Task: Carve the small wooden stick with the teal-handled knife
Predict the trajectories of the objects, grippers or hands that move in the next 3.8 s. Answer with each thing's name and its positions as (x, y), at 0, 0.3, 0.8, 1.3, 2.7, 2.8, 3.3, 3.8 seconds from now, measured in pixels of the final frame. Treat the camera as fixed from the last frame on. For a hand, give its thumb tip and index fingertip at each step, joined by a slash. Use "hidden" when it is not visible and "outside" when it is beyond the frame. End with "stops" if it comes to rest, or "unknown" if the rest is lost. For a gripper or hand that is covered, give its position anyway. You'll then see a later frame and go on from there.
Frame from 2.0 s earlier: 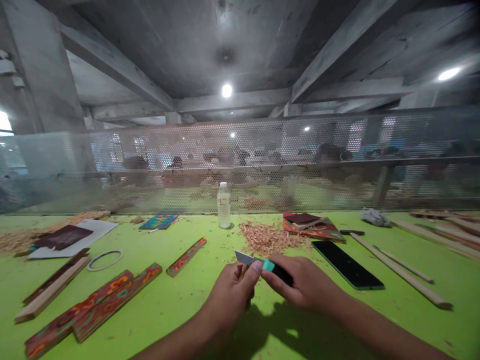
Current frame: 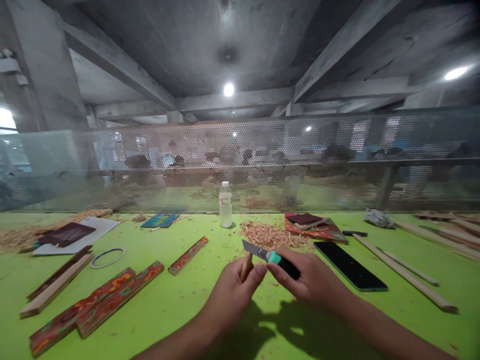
left hand: (265, 264)/(253, 283) (264, 266)/(257, 282) (263, 263)/(251, 283) (261, 259)/(247, 280) (262, 259)/(260, 266) (264, 261)/(259, 269) (265, 262)/(248, 280) (264, 261)/(248, 279)

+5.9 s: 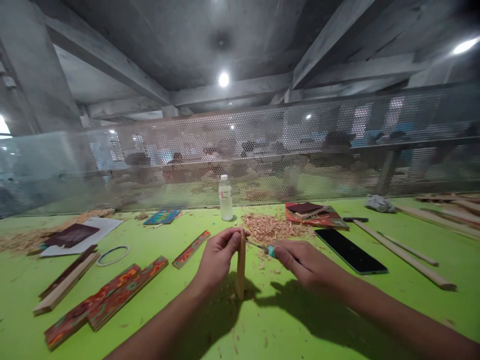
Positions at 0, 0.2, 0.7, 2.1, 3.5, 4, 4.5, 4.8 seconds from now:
teal and black handled knife: (270, 251) (272, 254) (272, 259) (269, 265) (268, 269) (265, 277) stops
right hand: (271, 251)/(285, 269) (273, 247)/(288, 273) (270, 251)/(290, 280) (266, 256)/(285, 281) (263, 261)/(278, 283) (261, 265)/(277, 289) stops

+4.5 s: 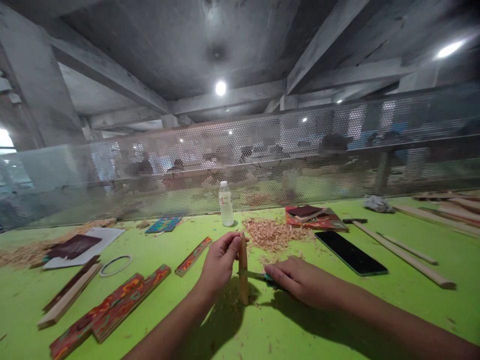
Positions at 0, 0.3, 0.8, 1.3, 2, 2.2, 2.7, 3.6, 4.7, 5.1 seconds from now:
teal and black handled knife: (268, 277) (268, 278) (267, 280) (268, 278) (277, 241) (278, 240) (272, 260) (268, 263) stops
small wooden stick: (243, 269) (242, 269) (239, 270) (231, 267) (252, 240) (264, 253) (251, 287) (243, 274) stops
left hand: (244, 237)/(247, 240) (244, 236)/(247, 243) (236, 231)/(241, 246) (224, 227)/(229, 238) (246, 239)/(246, 241) (268, 262)/(262, 264) (267, 274)/(262, 252) (268, 261)/(251, 267) (266, 261)/(253, 271) (265, 261)/(255, 271)
right hand: (264, 268)/(278, 290) (264, 268)/(280, 292) (264, 270)/(280, 294) (264, 269)/(281, 291) (271, 249)/(267, 236) (273, 248)/(268, 234) (266, 271)/(255, 257) (263, 272)/(275, 275) stops

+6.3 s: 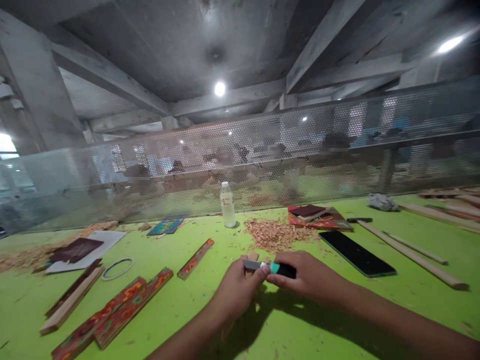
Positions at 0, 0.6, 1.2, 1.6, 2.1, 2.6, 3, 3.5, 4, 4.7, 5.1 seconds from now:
teal and black handled knife: (273, 268) (273, 268) (273, 268) (274, 259) (279, 251) (276, 260) (274, 263) (273, 264) (272, 264) (278, 249) (277, 248)
small wooden stick: (247, 277) (248, 276) (247, 277) (246, 271) (247, 270) (248, 272) (248, 272) (247, 272) (246, 275) (239, 255) (249, 253)
left hand: (270, 264)/(259, 277) (271, 265)/(257, 278) (270, 264)/(259, 275) (266, 257)/(260, 272) (268, 258)/(254, 274) (268, 257)/(266, 270) (268, 258)/(260, 270) (266, 257)/(257, 272) (269, 256)/(257, 271) (246, 238)/(248, 247) (263, 256)/(259, 258)
right hand: (267, 277)/(278, 278) (268, 278)/(280, 280) (268, 276)/(279, 278) (267, 266)/(277, 272) (274, 248)/(282, 266) (269, 264)/(280, 276) (268, 272)/(282, 279) (268, 272)/(277, 272) (268, 273)/(279, 273) (272, 255)/(281, 262) (271, 253)/(281, 262)

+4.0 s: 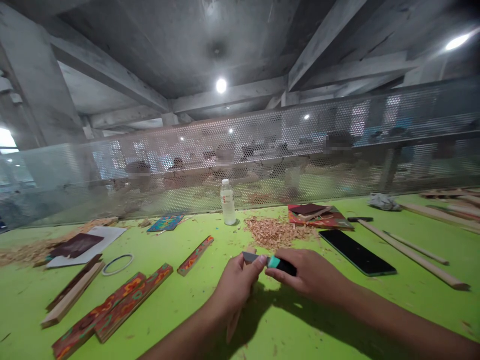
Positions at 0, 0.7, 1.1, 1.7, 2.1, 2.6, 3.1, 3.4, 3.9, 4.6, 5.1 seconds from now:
teal and black handled knife: (271, 262) (278, 247) (277, 246) (276, 250) (273, 261) (274, 260) (275, 253) (276, 253) (278, 248) (274, 246) (276, 258)
small wooden stick: (246, 272) (239, 253) (249, 251) (250, 255) (256, 259) (256, 255) (258, 259) (265, 254) (267, 255) (266, 251) (259, 256)
left hand: (269, 254)/(257, 269) (246, 235)/(248, 245) (263, 254)/(259, 256) (265, 254)/(259, 260) (269, 261)/(263, 266) (271, 259)/(264, 267) (266, 254)/(263, 275) (264, 251)/(273, 282) (260, 250)/(274, 282) (274, 266)/(273, 260) (273, 259)/(271, 267)
right hand: (268, 271)/(278, 271) (273, 253)/(281, 260) (271, 251)/(281, 260) (270, 255)/(282, 264) (268, 268)/(281, 275) (270, 269)/(280, 273) (270, 260)/(279, 266) (269, 262)/(270, 254) (272, 259)/(270, 235) (273, 258)/(269, 232) (280, 269)/(277, 268)

